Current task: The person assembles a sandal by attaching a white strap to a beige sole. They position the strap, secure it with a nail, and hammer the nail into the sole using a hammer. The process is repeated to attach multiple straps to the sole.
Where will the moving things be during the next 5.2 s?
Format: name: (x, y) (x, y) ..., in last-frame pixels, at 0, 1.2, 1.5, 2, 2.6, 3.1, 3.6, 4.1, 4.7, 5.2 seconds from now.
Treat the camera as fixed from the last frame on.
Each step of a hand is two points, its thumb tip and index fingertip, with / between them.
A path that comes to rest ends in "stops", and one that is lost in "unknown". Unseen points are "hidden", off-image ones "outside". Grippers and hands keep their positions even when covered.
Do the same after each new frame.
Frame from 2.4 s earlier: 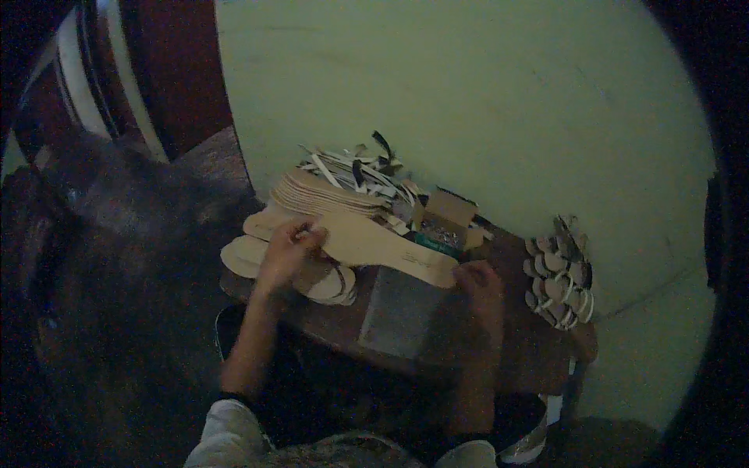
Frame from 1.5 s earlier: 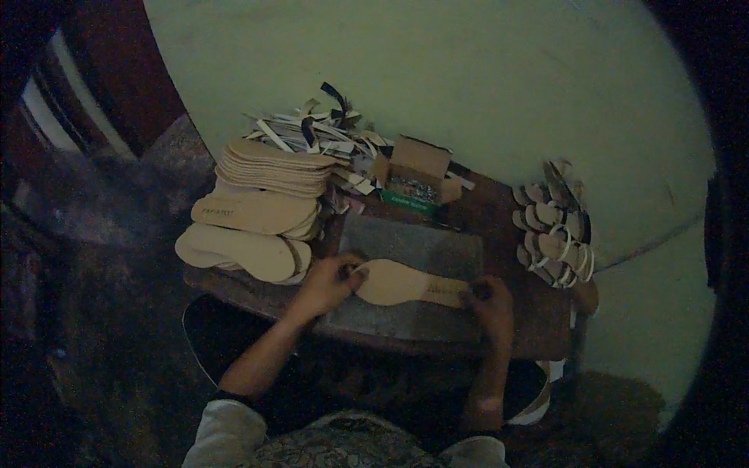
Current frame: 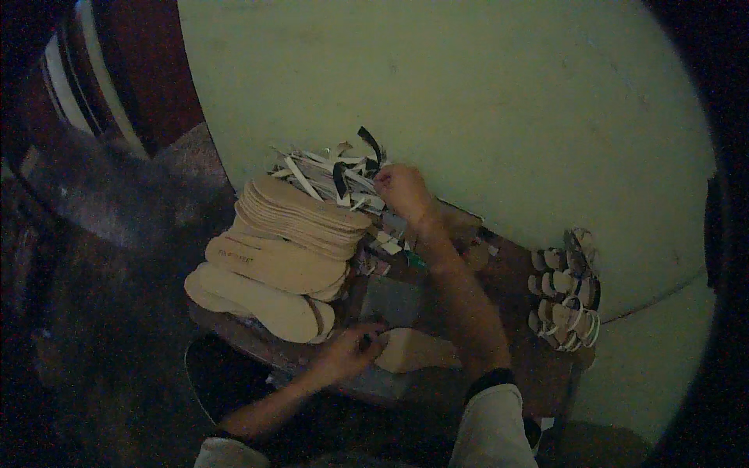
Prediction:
white strap: hidden (460, 281) (449, 282) (425, 281) (414, 279) stops
left hand: (386, 341)/(384, 330) (390, 335)/(391, 326) (395, 337)/(395, 328) (393, 338)/(399, 327) stops
right hand: (378, 184)/(380, 178) (448, 295)/(446, 286) (431, 306)/(429, 298) (418, 310)/(415, 303) (420, 313)/(422, 293) (426, 245)/(428, 239) (446, 239)/(450, 236) (447, 236)/(459, 231) (452, 311)/(451, 307) (418, 340)/(418, 333)

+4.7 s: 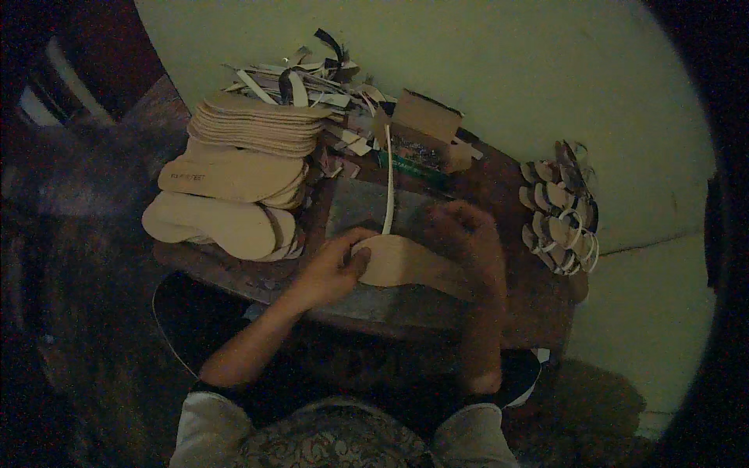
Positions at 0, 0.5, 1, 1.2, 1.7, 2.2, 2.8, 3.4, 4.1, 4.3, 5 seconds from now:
beige sandal sole: (418, 264) (415, 266) (413, 265) (414, 266) (413, 267) (414, 265) (409, 268) (404, 269) stops
white strap: (391, 181) (391, 183) (392, 183) (392, 183) (391, 183) (391, 182) (409, 187) (415, 196) (417, 233) (415, 249) (414, 243)
left hand: (369, 254)/(377, 241) (374, 255)/(379, 242) (375, 256)/(380, 241) (370, 254)/(379, 240) (373, 255)/(378, 241) (369, 256)/(375, 240) (374, 249)/(374, 240) (372, 250)/(370, 240) (365, 246)/(363, 239) stops
right hand: (435, 216)/(433, 211) (399, 252)/(397, 243) (395, 253)/(396, 245) (397, 251)/(399, 244) (397, 250)/(398, 241) (397, 246)/(400, 229) (389, 250)/(393, 235) (384, 250)/(390, 237) (377, 248)/(386, 244) (375, 246)/(383, 242) (371, 244)/(381, 243)

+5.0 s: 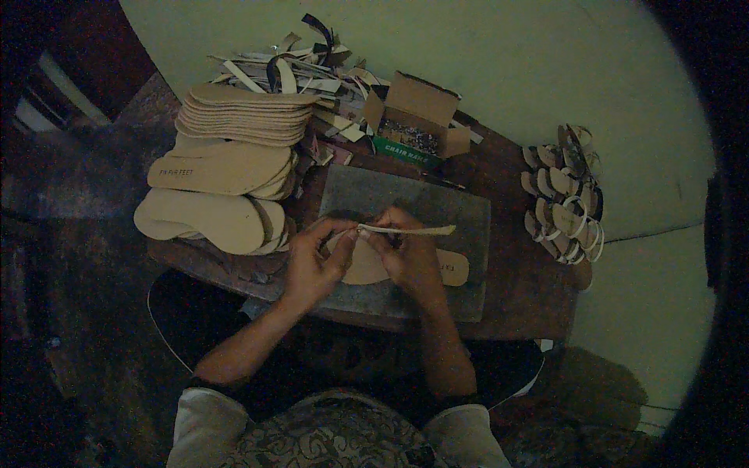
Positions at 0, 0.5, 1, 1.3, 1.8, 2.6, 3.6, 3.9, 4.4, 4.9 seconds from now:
beige sandal sole: (394, 261) (395, 256) (395, 258) (393, 262) (395, 262) (404, 238) (380, 159) (393, 157) (351, 166) (312, 213)
white strap: (408, 232) (399, 184) (386, 178) (384, 175) (397, 178) (409, 236) (367, 216) (381, 240) (381, 254) (391, 273)
left hand: (353, 235)/(353, 228) (355, 239)/(344, 224) (356, 238)/(340, 229) (353, 238)/(338, 231) (354, 236)/(349, 220) (352, 227)/(354, 225) (353, 230)/(343, 223) (372, 252)/(358, 226) (378, 263)/(368, 235) (369, 250)/(367, 228)
right hand: (364, 234)/(375, 232) (367, 234)/(369, 223) (367, 234)/(366, 222) (364, 232)/(364, 222) (366, 230)/(366, 218) (402, 251)/(399, 216) (392, 250)/(401, 238) (405, 242)/(415, 226) (405, 240)/(413, 222) (405, 244)/(408, 230)

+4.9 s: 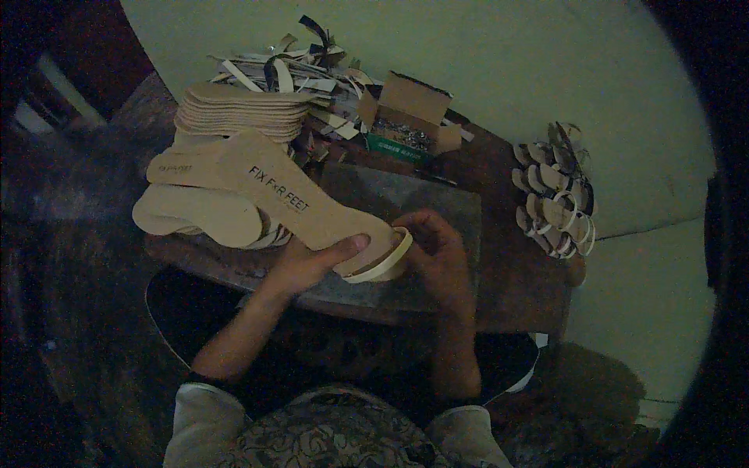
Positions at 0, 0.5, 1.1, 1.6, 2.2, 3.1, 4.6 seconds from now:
white strap: (385, 266) (378, 262) (376, 260) (373, 259) (373, 247) (378, 245) (381, 246)
left hand: (363, 243)/(361, 223) (354, 237)/(353, 223) (353, 234)/(350, 223) (349, 229)/(344, 223) (346, 229)/(339, 224) (351, 227)/(346, 225) (352, 230)/(347, 227)
right hand: (398, 237)/(400, 223) (390, 237)/(391, 227) (390, 238)/(392, 231) (383, 249)/(386, 225) (423, 188)/(426, 174) (417, 136)/(416, 133) (405, 142)/(414, 140)

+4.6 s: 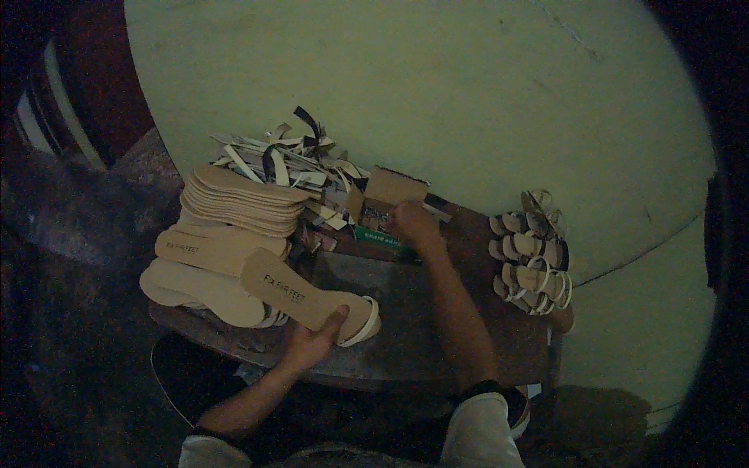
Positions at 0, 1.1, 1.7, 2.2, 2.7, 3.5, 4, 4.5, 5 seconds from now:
small metal nail: hidden hidden (378, 307) hidden hidden (360, 297) (360, 298) hidden hidden
right hand: (390, 226)/(398, 223) (401, 289)/(403, 281) (374, 313)/(375, 304) (372, 312)/(372, 304) (372, 309)/(373, 296) (366, 308)/(364, 298) stops

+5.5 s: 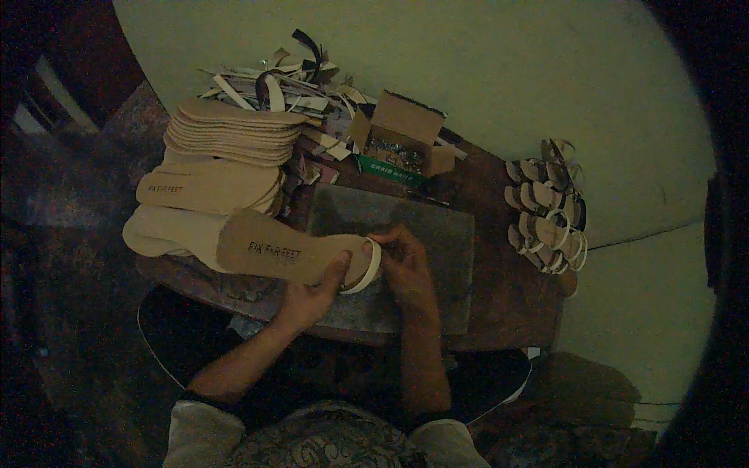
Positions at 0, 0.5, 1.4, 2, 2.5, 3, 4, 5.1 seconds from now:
beige sandal sole: (301, 254) (295, 243) (301, 241) (302, 235) (335, 240) (352, 244) (351, 247) (363, 254)
white strap: (373, 269) (371, 266) (373, 267) (369, 264) (398, 271) (417, 272) (416, 266) (415, 276)
small metal nail: hidden (367, 238) (369, 238) (373, 234) (405, 241) (418, 247) (411, 240) hidden
left hand: (345, 260)/(339, 252) (344, 252)/(340, 246) (346, 253)/(342, 246) (343, 242)/(343, 239) (319, 235)/(340, 232) (343, 244)/(349, 244) (348, 250)/(355, 235) (358, 267)/(359, 253)
right hand: (369, 249)/(375, 243) (371, 245)/(372, 236) (375, 245)/(377, 236) (389, 261)/(391, 249) (423, 271)/(417, 259) (429, 271)/(430, 262) (427, 262)/(430, 251) (348, 106)/(355, 103)

